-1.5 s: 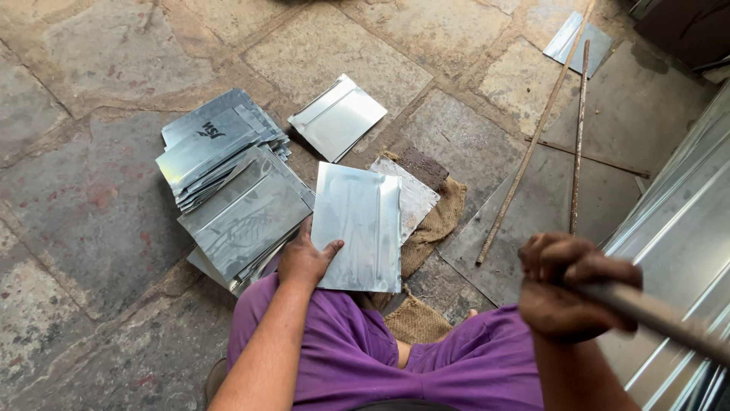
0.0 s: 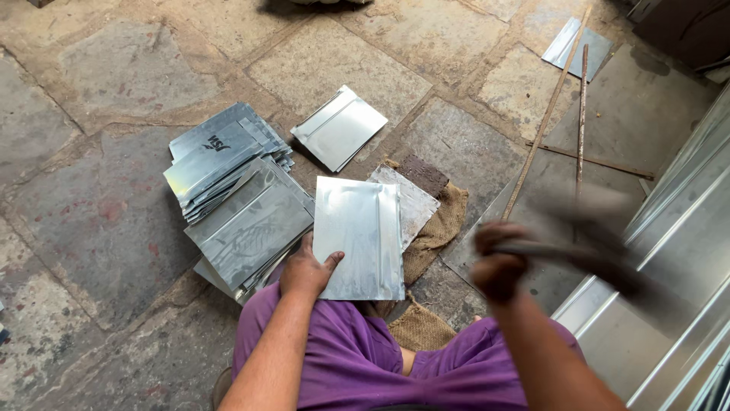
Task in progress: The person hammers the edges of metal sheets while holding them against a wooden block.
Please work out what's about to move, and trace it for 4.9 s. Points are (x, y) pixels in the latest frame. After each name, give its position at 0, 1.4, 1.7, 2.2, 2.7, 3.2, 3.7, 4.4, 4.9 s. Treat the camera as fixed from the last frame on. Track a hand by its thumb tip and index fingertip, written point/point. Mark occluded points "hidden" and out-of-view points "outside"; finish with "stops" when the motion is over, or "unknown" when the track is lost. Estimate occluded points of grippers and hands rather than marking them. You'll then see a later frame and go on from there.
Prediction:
dark hammer: (576, 257) (416, 206) (462, 157) (429, 175) (419, 203) (449, 207) (540, 185) (505, 215) (516, 169)
right hand: (501, 256)/(482, 236) (437, 237)/(439, 245) (466, 223)/(459, 233) (443, 220)/(439, 236) (431, 237)/(436, 247) (447, 241)/(449, 236) (486, 229)/(477, 230) (466, 239)/(464, 240) (479, 229)/(476, 231)

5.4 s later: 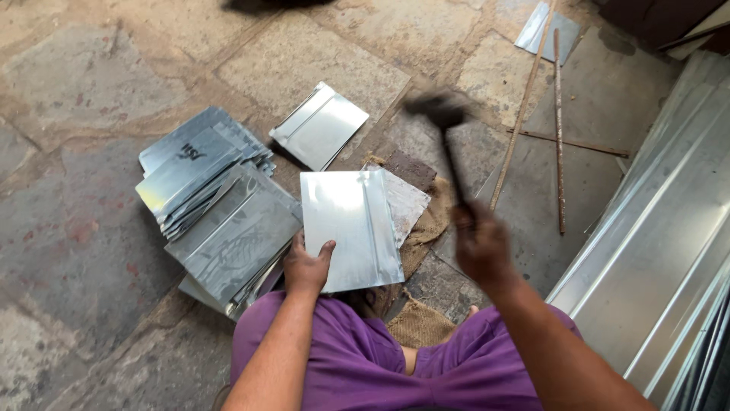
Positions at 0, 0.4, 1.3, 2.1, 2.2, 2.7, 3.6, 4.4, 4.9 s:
dark hammer: (449, 154) (411, 210) (468, 161) (527, 227) (474, 222) (572, 184) (415, 217) (425, 184) (409, 229)
right hand: (459, 213)/(456, 221) (433, 248)/(437, 254) (465, 226)/(462, 233) (473, 248)/(469, 243) (451, 251)/(452, 249) (493, 230)/(488, 230) (436, 254)/(438, 254) (445, 234)/(444, 238) (439, 264)/(443, 265)

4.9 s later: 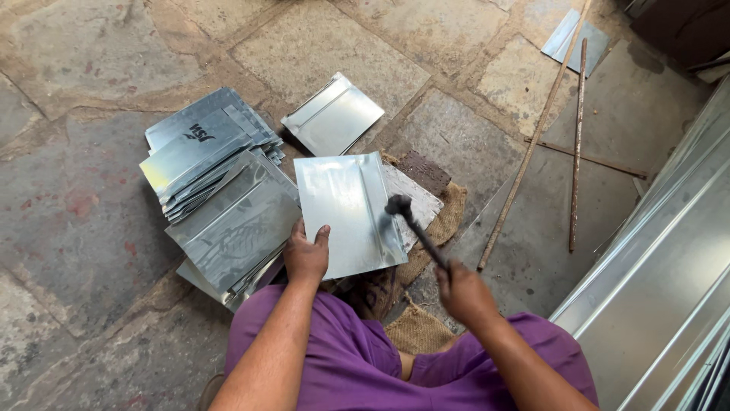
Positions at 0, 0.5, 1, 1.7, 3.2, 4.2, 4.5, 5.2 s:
shiny rectangular metal sheet: (348, 215) (347, 213) (347, 212) (348, 212) (341, 206) stops
dark hammer: (415, 228) (561, 262) (618, 206) (683, 261) (418, 233) (426, 247) (439, 249) (437, 247)
left hand: (327, 226)/(313, 217) (327, 226)/(314, 219) (326, 225)/(313, 216) (326, 223)/(313, 217) (318, 221)/(309, 216) (313, 221)/(305, 215) stops
right hand: (442, 266)/(446, 267) (480, 264)/(479, 265) (511, 253)/(506, 257) (533, 272)/(526, 260) (446, 274)/(452, 265) (446, 286)/(452, 281) (448, 288)/(451, 288) (450, 287)/(440, 291)

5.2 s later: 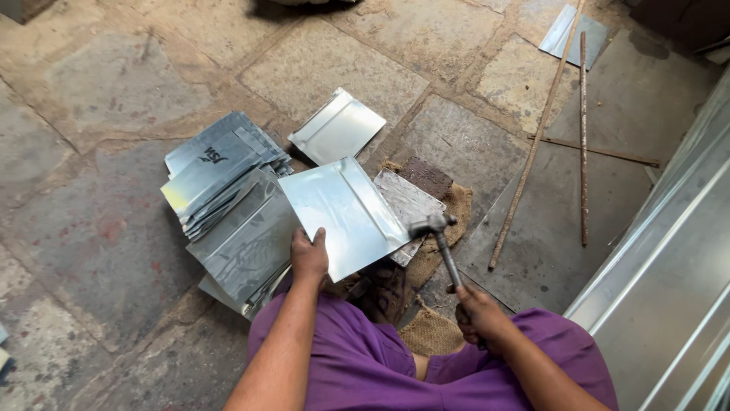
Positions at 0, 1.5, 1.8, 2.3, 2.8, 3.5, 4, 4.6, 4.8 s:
shiny rectangular metal sheet: (343, 216) (367, 207) (366, 207) (369, 211) (371, 213) (373, 217) (375, 221) stops
dark hammer: (445, 251) (624, 255) (431, 248) (515, 263) (561, 250) (537, 268) (587, 213) (574, 186) (512, 256)
left hand: (322, 228)/(314, 228) (356, 224)/(326, 230) (356, 224)/(326, 232) (359, 226)/(328, 232) (359, 229)/(329, 234) (360, 233)/(331, 238) (360, 236)/(331, 239) stops
right hand: (460, 290)/(451, 294) (546, 271)/(568, 239) (445, 265)/(444, 254) (471, 259)/(475, 234) (495, 265)/(501, 253) (469, 265)/(474, 240) (517, 254)/(544, 219) (519, 234)/(527, 211) (468, 261)/(467, 253)

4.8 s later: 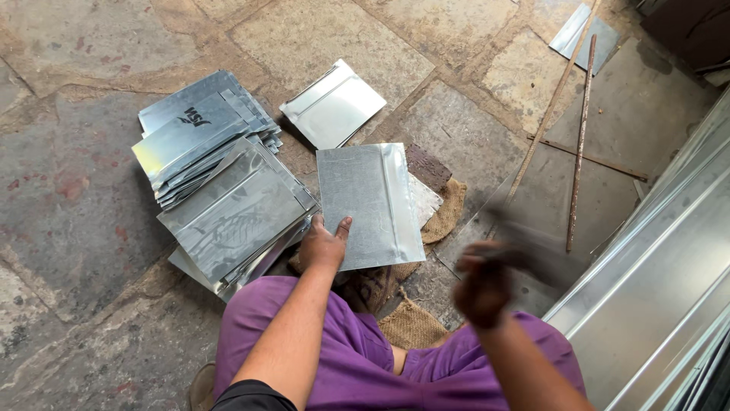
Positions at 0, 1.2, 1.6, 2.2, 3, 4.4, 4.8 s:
shiny rectangular metal sheet: (368, 207) (374, 223) (373, 227) stops
dark hammer: (516, 255) (600, 242) (470, 177) (452, 172) (532, 170) (419, 164) (417, 165)
left hand: (351, 219)/(320, 218) (354, 234)/(322, 231) (352, 237)/(320, 235) (353, 240)/(322, 239) (356, 239)/(326, 241) stops
right hand: (469, 255)/(469, 247) (510, 247)/(513, 234) (472, 216)/(479, 199) (458, 210)/(466, 188) (486, 211)/(500, 184) (425, 197)/(429, 181) (423, 195)/(426, 174)

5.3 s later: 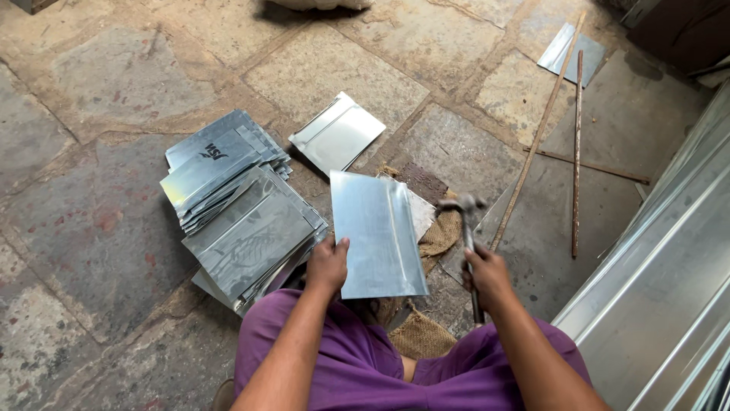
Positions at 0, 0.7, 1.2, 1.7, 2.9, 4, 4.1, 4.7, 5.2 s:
shiny rectangular metal sheet: (375, 234) (378, 222) (363, 223) (363, 219) (373, 225) (373, 229) (374, 232) stops
dark hammer: (467, 234) (512, 230) (610, 256) (467, 209) (467, 203) (422, 230) (443, 205) (432, 214) (413, 231)
left hand: (348, 238)/(346, 241) (332, 228)/(316, 231) (341, 231)/(323, 239) (341, 226)/(324, 233) (348, 231)/(332, 235) (350, 236)/(331, 239) stops
right hand: (466, 252)/(466, 244) (496, 266)/(500, 247) (536, 250)/(536, 242) (464, 245)/(475, 220) (464, 239)/(474, 221) (433, 251)/(434, 241) (450, 236)/(457, 221) (443, 244)/(448, 222) (426, 253)/(426, 236)

